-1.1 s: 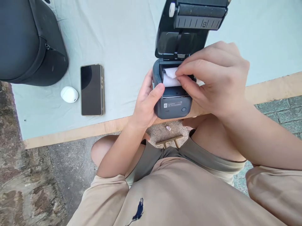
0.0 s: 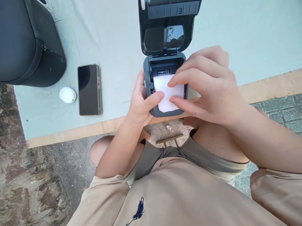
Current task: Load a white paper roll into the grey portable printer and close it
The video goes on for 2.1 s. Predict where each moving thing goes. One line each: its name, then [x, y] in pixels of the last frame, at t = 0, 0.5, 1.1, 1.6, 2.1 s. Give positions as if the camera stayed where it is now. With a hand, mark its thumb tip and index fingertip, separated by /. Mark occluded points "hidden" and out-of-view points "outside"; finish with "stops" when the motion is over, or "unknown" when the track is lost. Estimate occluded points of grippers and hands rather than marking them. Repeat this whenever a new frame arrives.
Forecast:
grey portable printer: [166, 80] [166, 81] [175, 83] [172, 85] [168, 86]
white paper roll: [167, 88] [166, 89] [177, 95] [176, 107] [171, 110]
left hand: [165, 91]/[159, 72] [169, 100]/[158, 71] [173, 112]/[157, 58] [169, 111]/[154, 59] [159, 85]/[164, 72]
right hand: [175, 95]/[173, 85] [176, 97]/[170, 93] [214, 47]/[207, 26] [184, 93]/[179, 88] [178, 96]/[171, 69]

